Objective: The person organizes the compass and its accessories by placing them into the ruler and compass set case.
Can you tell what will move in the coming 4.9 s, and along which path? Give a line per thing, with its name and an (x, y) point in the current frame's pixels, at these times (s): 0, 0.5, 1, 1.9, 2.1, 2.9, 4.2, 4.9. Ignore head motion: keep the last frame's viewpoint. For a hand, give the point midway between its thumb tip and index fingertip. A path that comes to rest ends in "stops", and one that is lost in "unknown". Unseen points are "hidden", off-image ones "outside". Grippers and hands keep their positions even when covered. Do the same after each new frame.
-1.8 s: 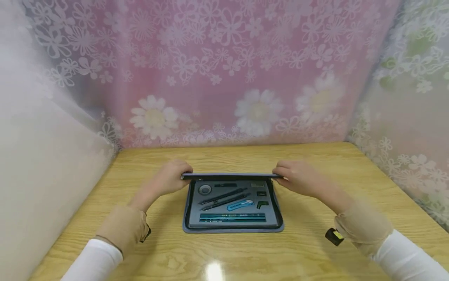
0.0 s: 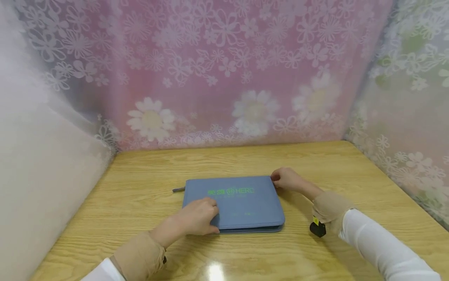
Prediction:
left hand: (221, 225) (225, 223) (223, 226) (224, 226) (223, 226) (224, 226) (224, 227) (204, 184)
right hand: (276, 181) (278, 183) (283, 186) (279, 187) (279, 189) (288, 205) (295, 226) (289, 234)

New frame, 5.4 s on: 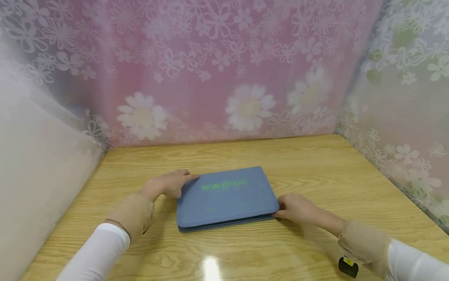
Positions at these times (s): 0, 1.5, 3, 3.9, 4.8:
blue zippered compass set case: (227, 197) (235, 204) (235, 202) (235, 202) (234, 195)
left hand: (193, 182) (217, 235) (225, 236) (224, 235) (227, 228)
right hand: (280, 214) (267, 168) (266, 179) (271, 199) (272, 200)

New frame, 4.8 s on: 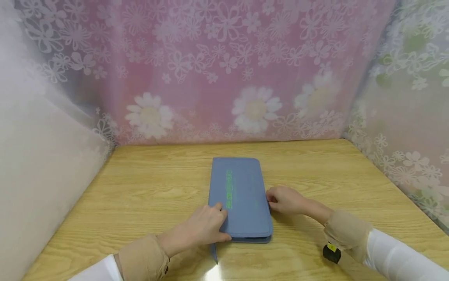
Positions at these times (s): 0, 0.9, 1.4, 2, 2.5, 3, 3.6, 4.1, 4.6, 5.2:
blue zippered compass set case: (239, 197) (240, 188) (240, 187) (240, 188) (240, 189) (241, 192) (238, 195) (234, 195) stops
left hand: (231, 229) (233, 220) (233, 221) (233, 220) (221, 160) (217, 164) (201, 184) (191, 203) (199, 207) (211, 203)
right hand: (276, 203) (277, 196) (281, 210) (281, 224) (277, 223) (282, 218) (288, 192) (280, 178) (271, 171) (272, 171)

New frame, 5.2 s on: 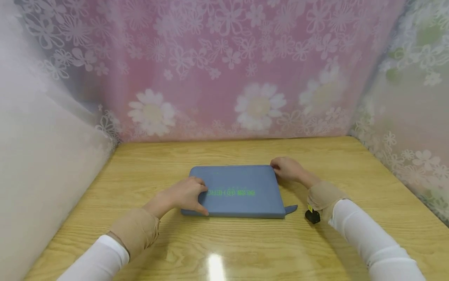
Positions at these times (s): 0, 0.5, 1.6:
right hand: (276, 169) (282, 177) unknown

